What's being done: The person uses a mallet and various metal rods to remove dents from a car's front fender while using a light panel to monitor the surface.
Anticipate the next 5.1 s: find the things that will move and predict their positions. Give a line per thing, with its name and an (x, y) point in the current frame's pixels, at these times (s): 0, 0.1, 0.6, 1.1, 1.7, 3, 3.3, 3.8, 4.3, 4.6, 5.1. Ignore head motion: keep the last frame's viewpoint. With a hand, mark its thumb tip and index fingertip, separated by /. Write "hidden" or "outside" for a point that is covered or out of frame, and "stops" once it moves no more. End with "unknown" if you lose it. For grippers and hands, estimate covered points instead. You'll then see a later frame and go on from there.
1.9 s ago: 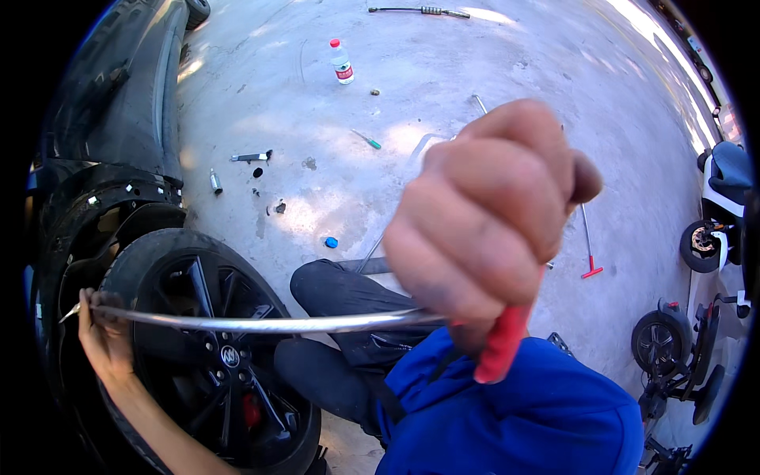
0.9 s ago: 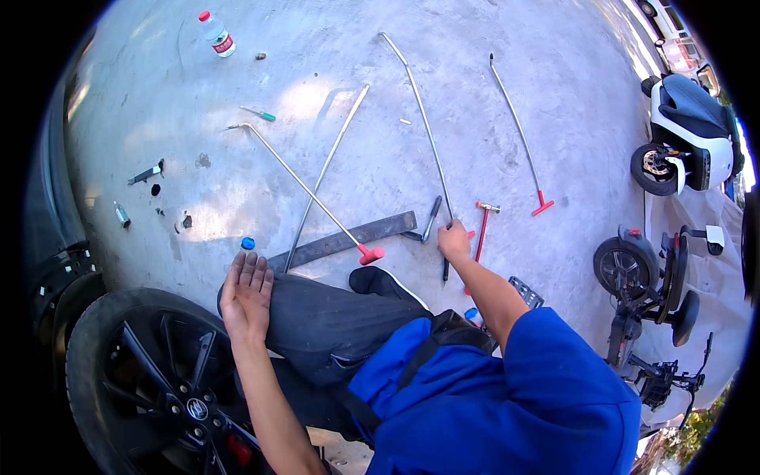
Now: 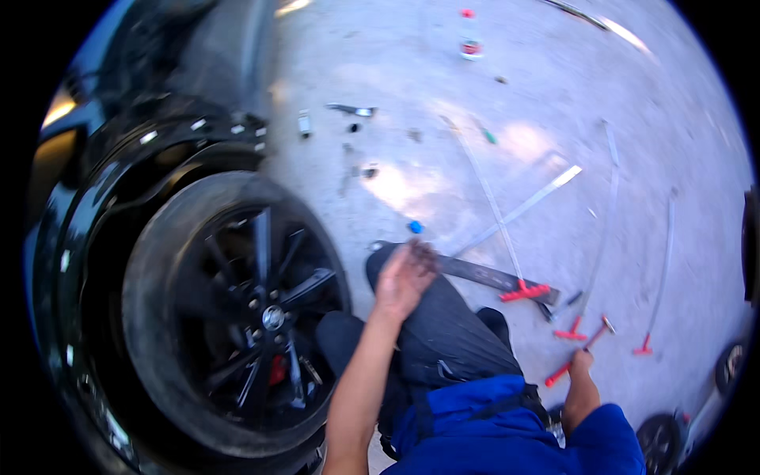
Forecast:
red-handled mallet: (584, 349) (580, 350) (504, 271) outside (406, 363) hidden hidden hidden hidden hidden hidden
black tap-down punch: (520, 307) (517, 302) (486, 251) (214, 306) hidden hidden hidden hidden hidden hidden hidden
left hand: (406, 248)/(419, 241) (413, 241)/(425, 232) (449, 256)/(458, 243) (259, 358)/(269, 332) unknown
right hand: (579, 350)/(576, 352) (572, 348)/(570, 351) (517, 232)/(510, 232) (343, 356)/(286, 363) (454, 277)/(442, 250) unknown

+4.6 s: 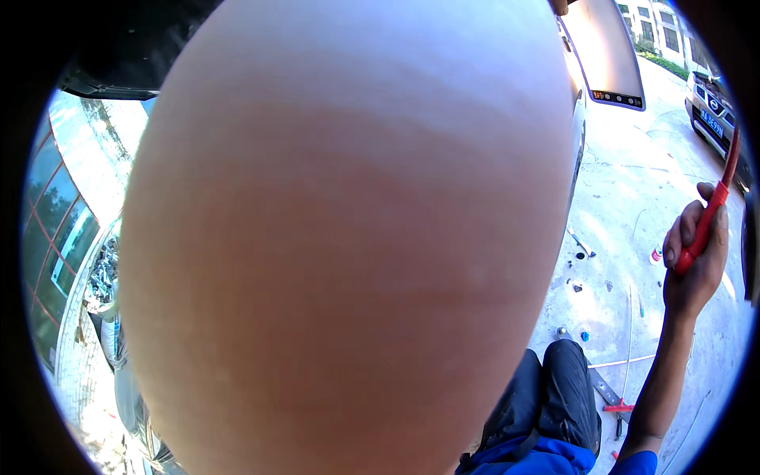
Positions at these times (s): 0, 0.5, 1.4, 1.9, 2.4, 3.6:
red-handled mallet: (726, 178) (696, 164) (736, 192) (690, 160) (724, 173) (689, 159)
right hand: (715, 205)/(690, 181) (697, 203)/(676, 189) (726, 219)/(702, 190) (693, 197)/(672, 189) (720, 206)/(693, 184) (695, 187)/(669, 184)

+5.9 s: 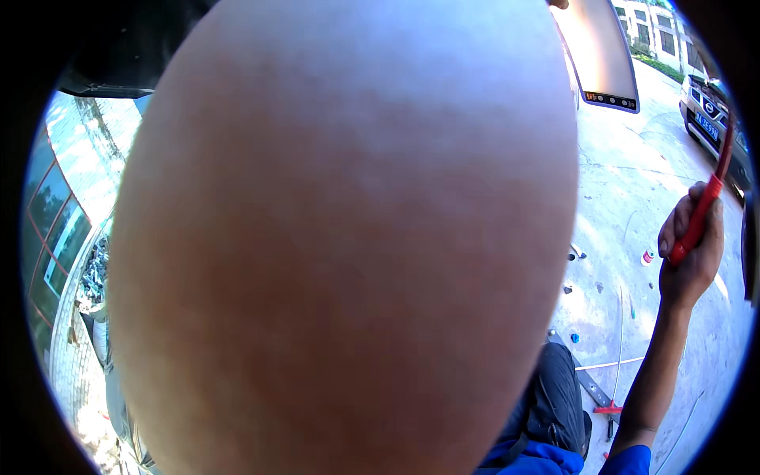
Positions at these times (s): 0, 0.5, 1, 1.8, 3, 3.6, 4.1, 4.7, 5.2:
red-handled mallet: (720, 172) (703, 169) (702, 164) (721, 206) (682, 179) (725, 208) (688, 184) (700, 189) (696, 179)
right hand: (712, 199)/(684, 189) (700, 194)/(673, 188) (701, 193)/(673, 186) (714, 224)/(688, 209) (695, 216)/(671, 215) (716, 228)/(689, 216) (696, 215)/(671, 215) (698, 215)/(673, 212) (699, 209)/(672, 204)

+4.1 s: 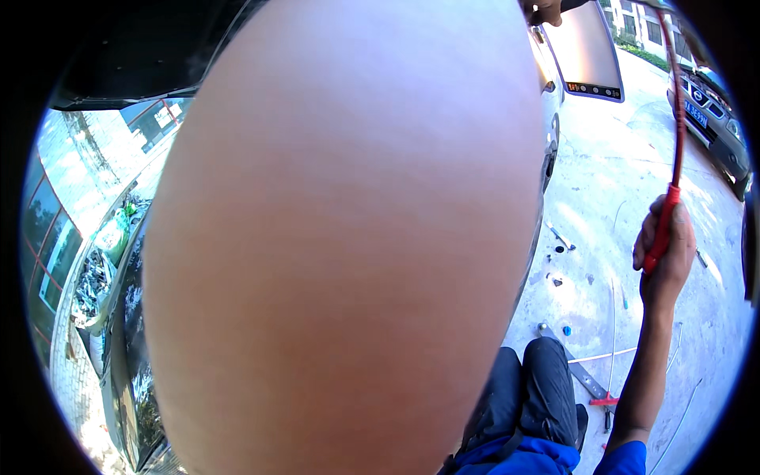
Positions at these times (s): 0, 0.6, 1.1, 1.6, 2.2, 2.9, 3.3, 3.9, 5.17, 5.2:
red-handled mallet: (677, 172) (690, 178) (686, 167) (667, 181) (624, 289) (586, 374) (543, 472) outside (699, 222) (690, 217)
black tap-down punch: (570, 5) (564, 1) hidden hidden outside outside outside hidden (520, 29) (520, 30)
left hand: (543, 40)/(522, 33) (536, 31)/(512, 23) (538, 29)/(510, 21) outside outside/(387, 11) outside/(376, 21) outside outside (558, 16)/(549, 25) (556, 15)/(548, 23)
right hand: (686, 205)/(659, 205) (689, 205)/(661, 202) (689, 198)/(660, 195) (671, 213)/(647, 215) (622, 300)/(617, 307) (579, 387)/(570, 393) outside outside (698, 277)/(681, 265) (694, 273)/(674, 271)

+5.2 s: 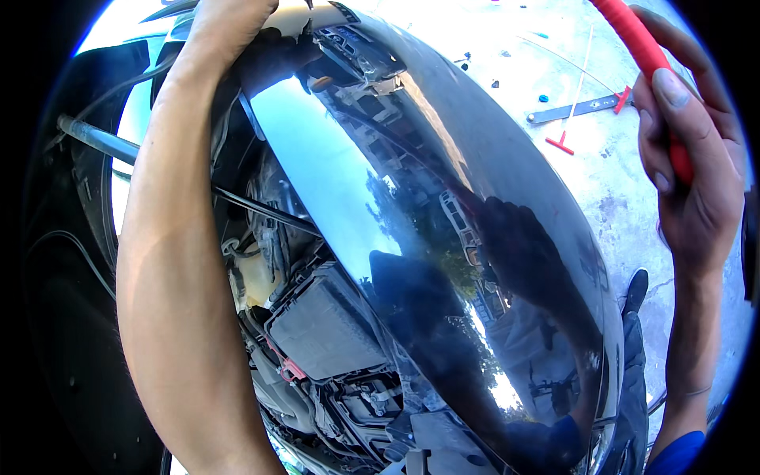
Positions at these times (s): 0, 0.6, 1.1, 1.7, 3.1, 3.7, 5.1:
red-handled mallet: (629, 26) (650, 35) hidden (669, 28) (676, 59) (691, 68) hidden
black tap-down punch: (309, 4) hidden hidden hidden hidden hidden outside
right hand: (676, 87)/(643, 63) (686, 127)/(655, 104) (693, 92)/(645, 59) (656, 31)/(619, 22) (657, 59)/(619, 41) (663, 63)/(624, 41) (666, 65)/(627, 55)

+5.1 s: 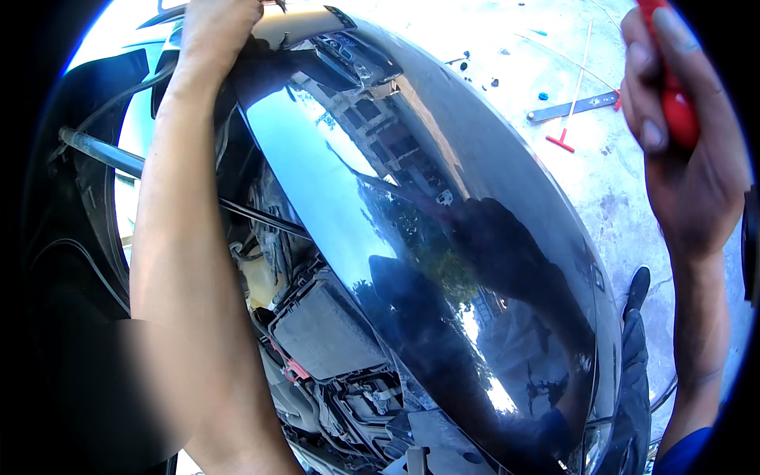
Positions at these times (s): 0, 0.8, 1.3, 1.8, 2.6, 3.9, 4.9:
red-handled mallet: (653, 14) (566, 1) outside outside outside outside outside
black tap-down punch: (273, 4) (280, 12) (282, 6) (283, 7) (284, 9) outside outside
left hand: outside outside outside outside outside outside outside/(293, 1)
right hand: (649, 71)/(610, 62) outside/(545, 0) outside (581, 8)/(551, 16) outside outside outside

